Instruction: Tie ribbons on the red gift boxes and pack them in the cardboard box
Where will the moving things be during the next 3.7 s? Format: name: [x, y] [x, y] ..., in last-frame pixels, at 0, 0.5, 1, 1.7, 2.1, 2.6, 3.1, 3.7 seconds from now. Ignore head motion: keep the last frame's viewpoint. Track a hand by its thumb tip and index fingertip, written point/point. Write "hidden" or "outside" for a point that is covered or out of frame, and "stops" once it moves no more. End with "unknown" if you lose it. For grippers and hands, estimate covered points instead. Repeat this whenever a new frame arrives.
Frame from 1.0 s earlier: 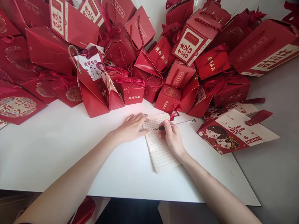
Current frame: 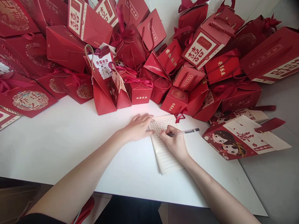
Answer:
black and clear pen: [183, 133] [182, 132] [190, 130] [165, 138] stops
red gift box with window and gold ribbon: [104, 92] [104, 92] [104, 92] [93, 94] [103, 143] [113, 174] [112, 188] [108, 192]
left hand: [153, 131]/[154, 123] [153, 131]/[154, 123] [151, 132]/[153, 124] [77, 74]/[73, 75] [50, 141]/[67, 144] [84, 203]/[82, 205] unknown
right hand: [162, 132]/[169, 138] [162, 132]/[169, 138] [174, 121]/[176, 124] [174, 125]/[169, 124] [170, 135]/[165, 132] [94, 179]/[103, 143] [106, 193]/[98, 191] [99, 213]/[89, 207]

